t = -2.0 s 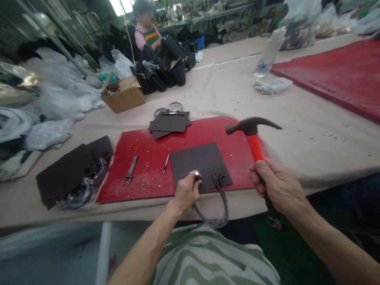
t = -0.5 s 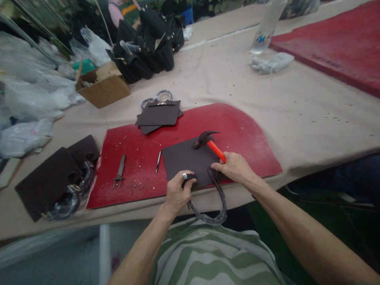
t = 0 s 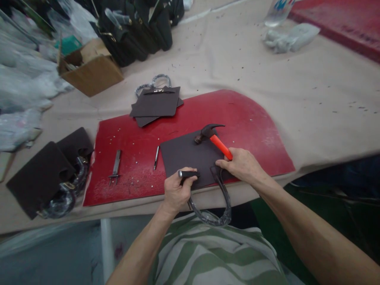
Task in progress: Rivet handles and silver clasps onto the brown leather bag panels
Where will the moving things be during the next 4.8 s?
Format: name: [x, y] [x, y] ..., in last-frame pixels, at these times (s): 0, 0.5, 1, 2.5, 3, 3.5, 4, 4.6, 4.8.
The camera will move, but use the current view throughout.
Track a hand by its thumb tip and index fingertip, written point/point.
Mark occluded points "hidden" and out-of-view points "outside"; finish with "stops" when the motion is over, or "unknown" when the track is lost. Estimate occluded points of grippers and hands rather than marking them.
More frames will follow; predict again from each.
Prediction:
claw hammer with orange and black handle: [223, 149] [223, 149] [224, 150] [248, 152] [231, 149] stops
dark flat metal punch: [188, 173] [190, 171] [195, 167] [199, 167] [140, 150] [139, 156] stops
thin silver hole punch: [157, 157] [157, 157] [157, 157] [157, 157] [157, 157] [157, 151] [189, 165] [192, 168] [194, 168]
left hand: [193, 175]/[194, 171] [196, 174]/[197, 170] [198, 172]/[201, 169] [201, 173]/[203, 171] [147, 156]/[146, 157] [159, 154]/[156, 157] [191, 165]/[188, 163] [192, 168]/[194, 167] [195, 169]/[196, 170]
right hand: [218, 160]/[226, 162] [219, 160]/[226, 161] [219, 160]/[227, 162] [248, 162]/[258, 175] [224, 159]/[234, 160] stops

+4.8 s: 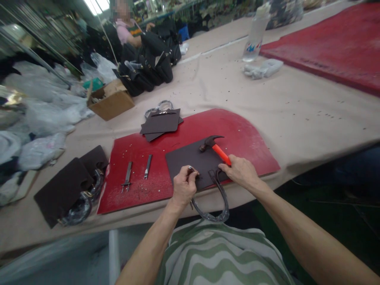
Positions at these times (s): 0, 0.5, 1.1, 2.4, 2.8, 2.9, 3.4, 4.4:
claw hammer with orange and black handle: [223, 155] [223, 151] [250, 164] [211, 142] stops
brown leather panel with wrapped handle: [194, 166] [196, 165] [198, 164] hidden hidden [124, 140] [72, 174] [72, 174]
thin silver hole punch: [194, 170] [195, 175] [196, 173] [159, 159] hidden hidden hidden [165, 160]
left hand: [194, 172]/[196, 172] [197, 176]/[200, 176] [197, 175]/[200, 175] [162, 163]/[162, 162] unknown
right hand: [221, 164]/[229, 164] [227, 159]/[234, 167] [242, 177]/[246, 188] unknown

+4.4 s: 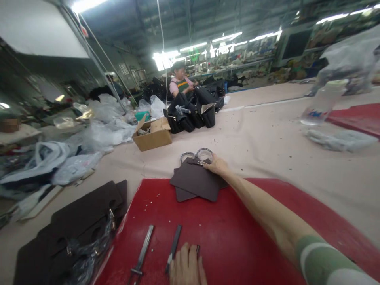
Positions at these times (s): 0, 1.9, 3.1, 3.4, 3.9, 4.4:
brown leather panel with silver clasp: [197, 180] outside outside outside outside outside
left hand: [193, 255]/[195, 246] [191, 261]/[193, 257] stops
right hand: [204, 166]/[212, 156] [239, 236]/[240, 227] [269, 254]/[261, 235] [265, 233]/[258, 222] [258, 228]/[253, 223] [266, 240]/[260, 232]

